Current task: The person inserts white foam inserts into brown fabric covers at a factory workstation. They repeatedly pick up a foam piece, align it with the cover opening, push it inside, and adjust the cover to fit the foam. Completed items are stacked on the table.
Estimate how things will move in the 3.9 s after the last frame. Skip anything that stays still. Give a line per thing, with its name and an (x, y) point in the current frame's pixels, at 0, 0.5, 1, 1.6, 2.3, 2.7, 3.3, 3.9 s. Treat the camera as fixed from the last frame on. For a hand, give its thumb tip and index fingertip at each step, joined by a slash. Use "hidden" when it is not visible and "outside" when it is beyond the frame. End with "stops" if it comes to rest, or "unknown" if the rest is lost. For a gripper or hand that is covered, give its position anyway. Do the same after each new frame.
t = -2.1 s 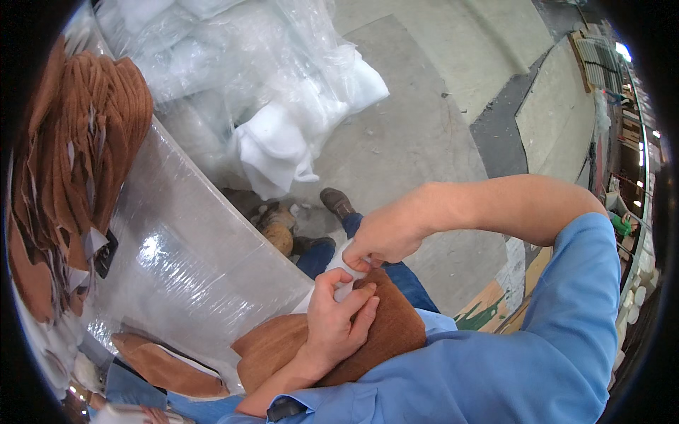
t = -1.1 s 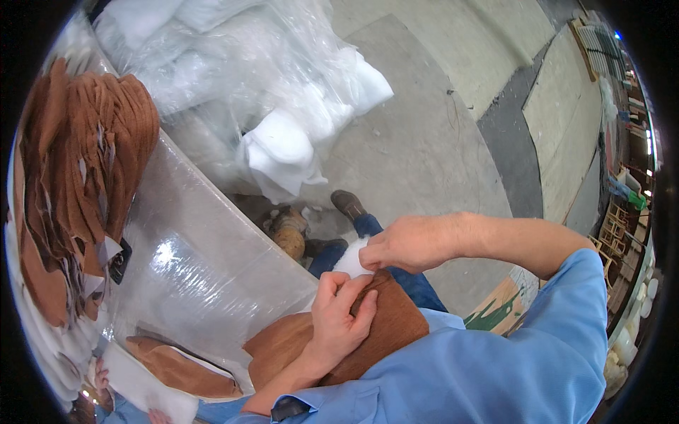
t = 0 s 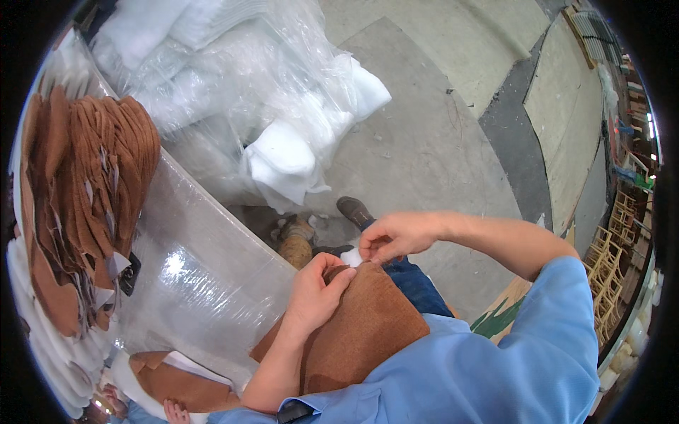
foam-padded panel in brown fabric cover: (355, 331) (356, 329) (353, 329) (352, 327) (351, 328) (349, 328) (351, 327) (340, 324)
left hand: (348, 269)/(343, 270) (350, 260)/(342, 268) (347, 253)/(342, 262) (353, 264)/(345, 266) (350, 252)/(342, 264) (347, 256)/(333, 264) (342, 251)/(333, 262) (322, 247)/(319, 224)
right hand: (373, 262)/(372, 260) (367, 260)/(370, 260) (363, 245)/(363, 252) (369, 265)/(368, 267) (362, 254)/(360, 262) (359, 251)/(348, 267) (358, 249)/(359, 259) (359, 231)/(346, 241)

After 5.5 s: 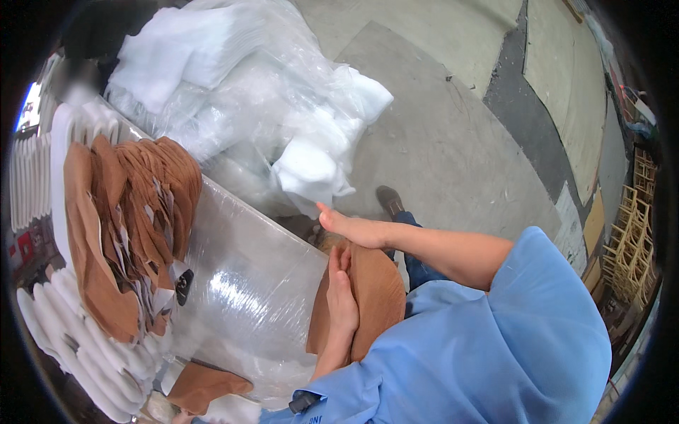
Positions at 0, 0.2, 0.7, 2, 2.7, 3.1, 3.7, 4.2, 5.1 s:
foam-padded panel in brown fabric cover: (366, 302) (361, 298) (362, 289) (375, 290) (370, 317) (387, 316) (394, 309) (401, 304) (394, 305)
left hand: (335, 271)/(332, 249) (326, 266)/(332, 248) (342, 277)/(329, 279) (336, 294)/(331, 302) (337, 369)/(327, 362) (358, 363)/(364, 360) (353, 354)/(367, 351) (353, 352)/(363, 344) (352, 356)/(361, 349)
right hand: (322, 212)/(320, 207) (343, 196)/(340, 196) (370, 246)/(361, 240) (372, 243)/(353, 249) (387, 194)/(395, 203) (382, 249)/(407, 236) (368, 230)/(395, 226) (364, 239)/(385, 239) (355, 241)/(380, 234)

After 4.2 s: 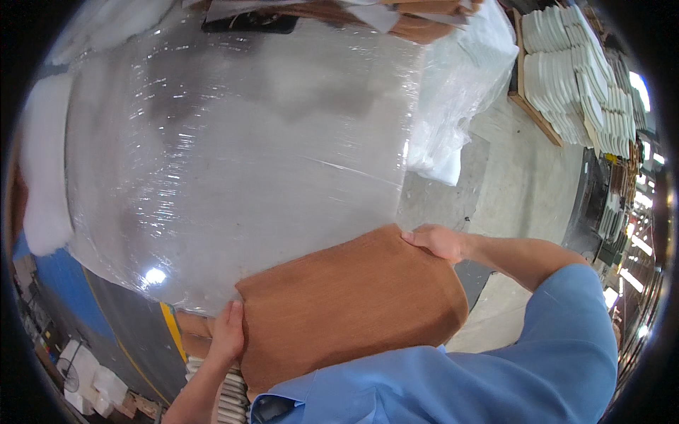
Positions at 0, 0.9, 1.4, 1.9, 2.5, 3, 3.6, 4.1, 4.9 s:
foam-padded panel in brown fabric cover: (350, 307) (347, 303) (281, 297) (326, 277) (312, 286) (326, 253) (335, 257) (348, 237) (337, 256)
small scrap of white batting: hidden hidden hidden hidden hidden hidden hidden (367, 69) (385, 112)
left hand: (235, 300)/(245, 301) (236, 304)/(247, 306) (273, 371)/(235, 355) (319, 361)/(308, 325) (302, 92)/(325, 48) (378, 177)/(342, 70) (375, 144)/(335, 56) (389, 150)/(327, 59) (375, 149)/(361, 52)
right hand: (399, 231)/(393, 249) (404, 227)/(401, 242) (472, 71)/(388, 64) (368, 95)/(348, 71) (352, 181)/(366, 147) (361, 119)/(383, 82) (384, 57)/(387, 41) (356, 69)/(368, 58) (380, 129)/(374, 91)

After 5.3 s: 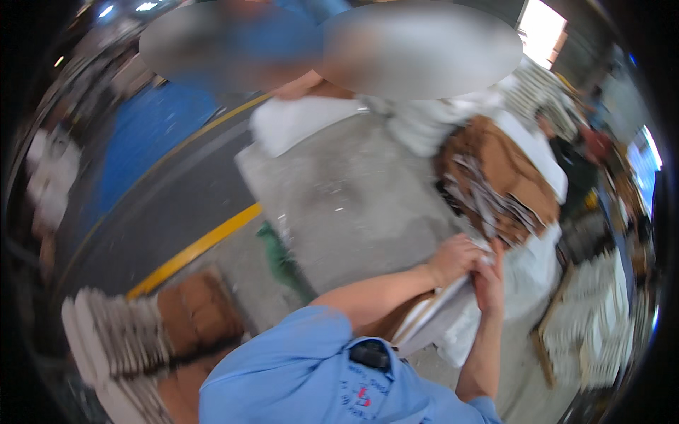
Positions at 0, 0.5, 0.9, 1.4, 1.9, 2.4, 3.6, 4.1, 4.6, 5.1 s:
foam-padded panel in brown fabric cover: (437, 310) (433, 305) (436, 305) (440, 295) (443, 290) (447, 294) (438, 291) stops
small scrap of white batting: (483, 252) (278, 246) hidden hidden hidden hidden hidden hidden hidden hidden
left hand: (477, 263)/(484, 254) (277, 243)/(274, 241) (289, 239)/(288, 237) (273, 242)/(268, 234) (473, 228)/(481, 223) (477, 259)/(490, 255) (477, 260)/(488, 258) stops
right hand: (483, 266)/(498, 241) (477, 261)/(489, 244) (472, 270)/(485, 250) (441, 284)/(445, 274) (437, 280)/(441, 273) (472, 269)/(474, 268) (488, 251)/(486, 252) (494, 258)/(492, 254) (495, 260)/(495, 257) (493, 264)/(495, 260)

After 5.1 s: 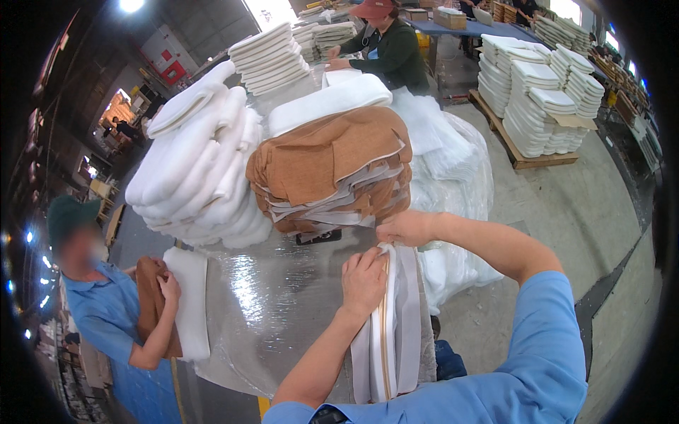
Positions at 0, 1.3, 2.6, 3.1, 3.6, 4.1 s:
foam-padded panel in brown fabric cover: (385, 323) (384, 324) (366, 318) (363, 321) stops
right hand: (391, 244)/(387, 239) (390, 246)/(384, 245) (363, 235)/(364, 238) (355, 247)/(359, 236) (364, 255)/(363, 250) (361, 258)/(359, 249)

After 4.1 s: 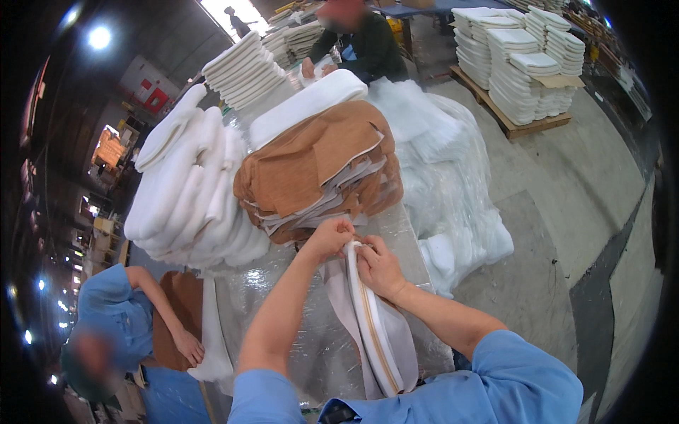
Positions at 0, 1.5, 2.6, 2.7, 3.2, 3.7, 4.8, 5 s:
foam-padded panel in brown fabric cover: (369, 320) (349, 325) (349, 325) (351, 322) (348, 320) (344, 323) (351, 324) (351, 320)
left hand: (353, 237)/(354, 236) (319, 252)/(321, 249) (319, 250)/(322, 247) (320, 247)/(321, 245) (316, 255)/(320, 249) (315, 246)/(314, 245) (323, 256)/(320, 243) (325, 257)/(322, 244)
right hand: (361, 256)/(359, 248) (329, 266)/(326, 257) (326, 273)/(323, 261) (327, 271)/(325, 259) (326, 268)/(324, 259) (323, 268)/(318, 258) (313, 251)/(323, 247) (320, 248)/(324, 245)

